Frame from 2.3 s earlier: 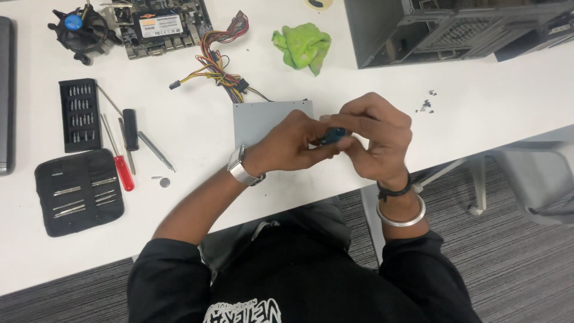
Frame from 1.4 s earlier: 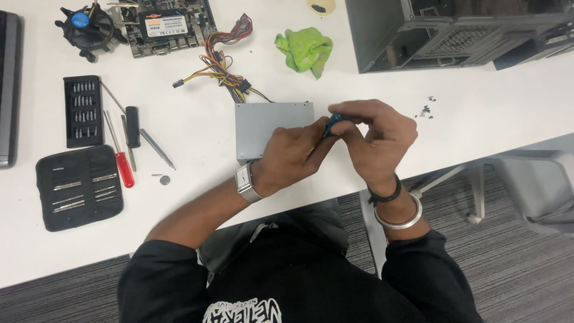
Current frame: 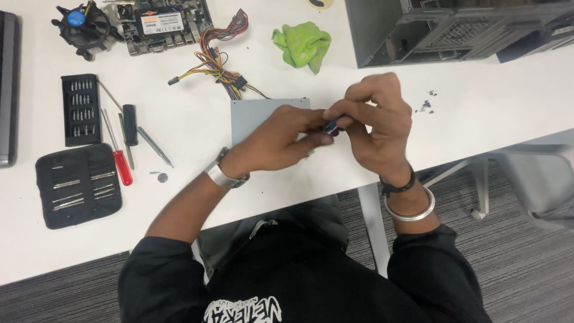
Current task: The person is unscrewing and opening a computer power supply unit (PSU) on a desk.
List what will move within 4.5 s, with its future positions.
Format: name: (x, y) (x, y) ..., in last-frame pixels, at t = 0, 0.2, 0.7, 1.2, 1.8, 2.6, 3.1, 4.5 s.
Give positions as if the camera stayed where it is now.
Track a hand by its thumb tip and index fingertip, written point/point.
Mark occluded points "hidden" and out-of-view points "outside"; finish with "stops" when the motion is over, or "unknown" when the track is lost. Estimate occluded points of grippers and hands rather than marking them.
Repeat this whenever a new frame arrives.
blue-handled screwdriver: (330, 129) (327, 123) (331, 131) (325, 128) (325, 126) (330, 131) (333, 125) (270, 78)
left hand: (329, 138)/(332, 125) (329, 137)/(328, 127) (331, 140)/(330, 127) (335, 141)/(324, 128) (337, 139)/(320, 131) (336, 147)/(335, 130) (339, 142)/(327, 128) (290, 75)/(287, 75)
right hand: (341, 117)/(333, 107) (336, 116)/(323, 107) (330, 125)/(326, 121) (331, 114)/(334, 108) (321, 139)/(344, 118) (331, 130)/(330, 116) (332, 113)/(346, 96) (323, 145)/(319, 142)

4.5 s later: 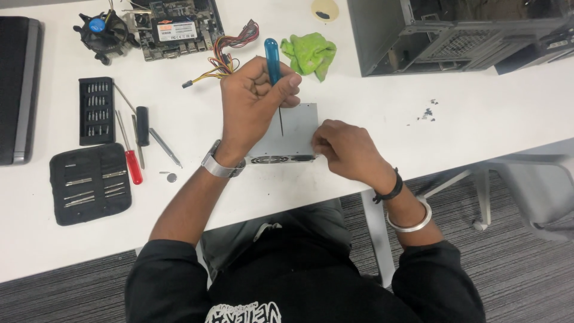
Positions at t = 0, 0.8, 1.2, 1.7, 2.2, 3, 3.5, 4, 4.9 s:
blue-handled screwdriver: (275, 79) (248, 66) (254, 81) (250, 133) (252, 120) (251, 127) (254, 130) (247, 137) hidden
left hand: (295, 77)/(291, 77) (266, 63)/(266, 63) (268, 87)/(277, 83) (255, 144)/(268, 126) (252, 145)/(260, 142) (252, 146)/(260, 145) (250, 147)/(260, 145) (248, 147)/(253, 126) (235, 106)/(254, 111)
right hand: (324, 146)/(320, 144) (420, 123)/(423, 123) (430, 97)/(424, 98) (248, 122)/(253, 111) (244, 108)/(255, 101) (238, 115)/(245, 101) (236, 118)/(242, 105) (245, 125)/(235, 123) (213, 139)/(217, 132)

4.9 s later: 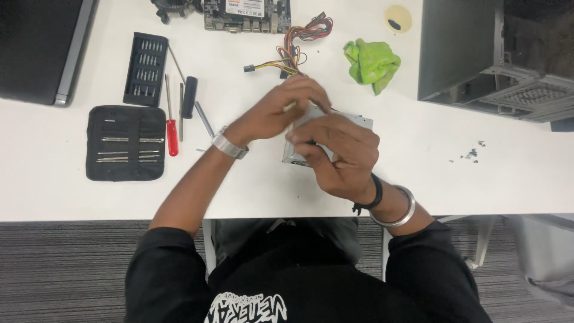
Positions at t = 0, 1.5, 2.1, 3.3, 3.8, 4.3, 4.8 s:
blue-handled screwdriver: hidden hidden hidden (331, 130) (407, 118) (397, 115) (386, 112)
gray metal precision screwdriver: (205, 121) (205, 121) (205, 121) (205, 121) (225, 126) (311, 128) (314, 148)
left hand: (307, 107)/(322, 116) (326, 140)/(334, 120) (331, 126)/(341, 111) (321, 126)/(329, 112) (237, 128)/(213, 126) (306, 149)/(310, 142) (306, 153)/(316, 146)
right hand: (293, 145)/(298, 138) (313, 130)/(321, 152) (341, 135)/(334, 166) (394, 95)/(375, 123) (389, 70)/(392, 74) (374, 85)/(369, 83) (321, 134)/(308, 131)

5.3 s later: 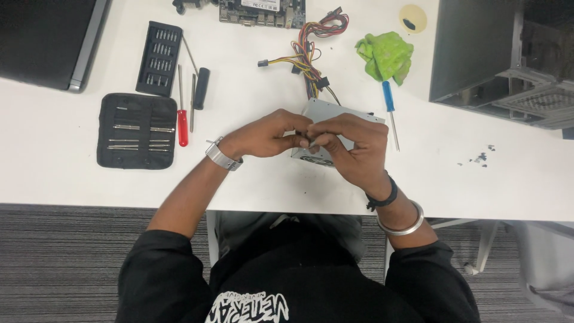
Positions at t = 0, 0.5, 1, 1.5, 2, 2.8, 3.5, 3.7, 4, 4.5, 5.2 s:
gray power supply unit with cables: (340, 136) (340, 136) (340, 136) (340, 136) (340, 136) (340, 136) (341, 141) (340, 149) (340, 155) (361, 179) (361, 179)
gray metal precision screwdriver: (311, 144) (311, 143) (312, 145) hidden hidden hidden (296, 136) (294, 134) (291, 135) hidden hidden
left hand: (306, 144)/(317, 144) (308, 146)/(323, 142) (308, 147)/(318, 146) (303, 145)/(307, 145) (299, 146)/(306, 148) (338, 165)/(343, 157) (318, 138)/(322, 141) (319, 130)/(323, 146) (311, 118)/(304, 146) (315, 133)/(329, 126) (304, 141)/(324, 136)
right hand: (317, 133)/(315, 128) (316, 134)/(313, 127) (319, 133)/(322, 129) (309, 142)/(318, 135) (306, 151)/(309, 143) (319, 157)/(325, 150) (324, 136)/(310, 106) (324, 140)/(317, 108) (320, 139)/(322, 110) (302, 144)/(306, 134) (310, 132)/(314, 128)

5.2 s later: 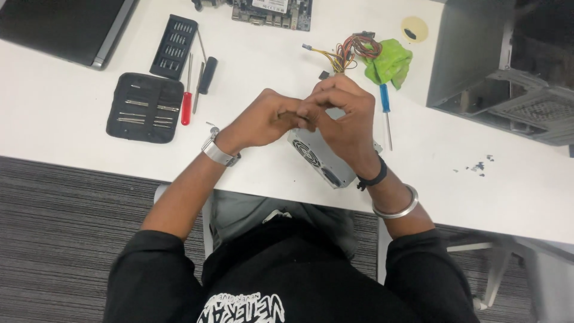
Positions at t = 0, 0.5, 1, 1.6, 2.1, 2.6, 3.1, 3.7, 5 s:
left hand: (298, 121)/(317, 116) (305, 119)/(307, 110) (298, 118)/(309, 115) (306, 130)/(317, 120) (319, 127)/(320, 115) (315, 126)/(316, 123) (315, 125)/(318, 123) (328, 133)/(310, 123) (269, 81)/(249, 75)
right hand: (301, 106)/(306, 103) (303, 105)/(312, 106) (307, 108)/(318, 107) (300, 115)/(310, 112) (306, 110)/(313, 106) (315, 112)/(324, 107) (318, 113)/(326, 109) (320, 107)/(329, 103) (434, 125)/(437, 128)

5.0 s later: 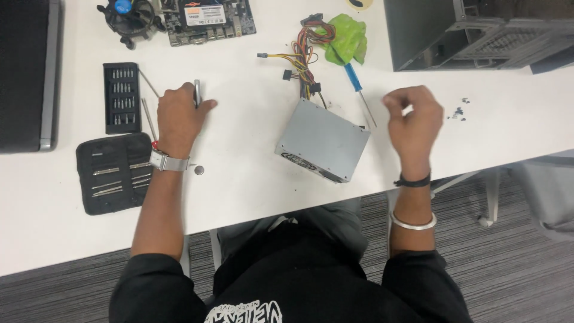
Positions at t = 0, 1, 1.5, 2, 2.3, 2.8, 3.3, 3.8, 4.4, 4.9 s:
gray power supply unit with cables: (324, 141) (309, 78) (304, 53) (309, 52) (312, 52) (321, 57) (322, 52) (331, 61) (332, 53) (319, 48)
gray metal precision screwdriver: (197, 94) (238, 166) stops
green cloth: (344, 39) (444, 70) (266, 186) (293, 170) (265, 166) (328, 147) (429, 196) (385, 171) (241, 134) (343, 119)
left hand: (216, 104)/(193, 104) (289, 124)/(295, 32) (290, 84)/(269, 12) unknown
right hand: (389, 98)/(392, 100) (443, 79)/(441, 75) (245, 221)/(238, 192) (283, 193)/(262, 174) (243, 204)/(236, 168) (306, 167)/(311, 138) (389, 208)/(397, 181) (371, 190)/(382, 166) (243, 169)/(234, 136) (325, 142)/(336, 113)

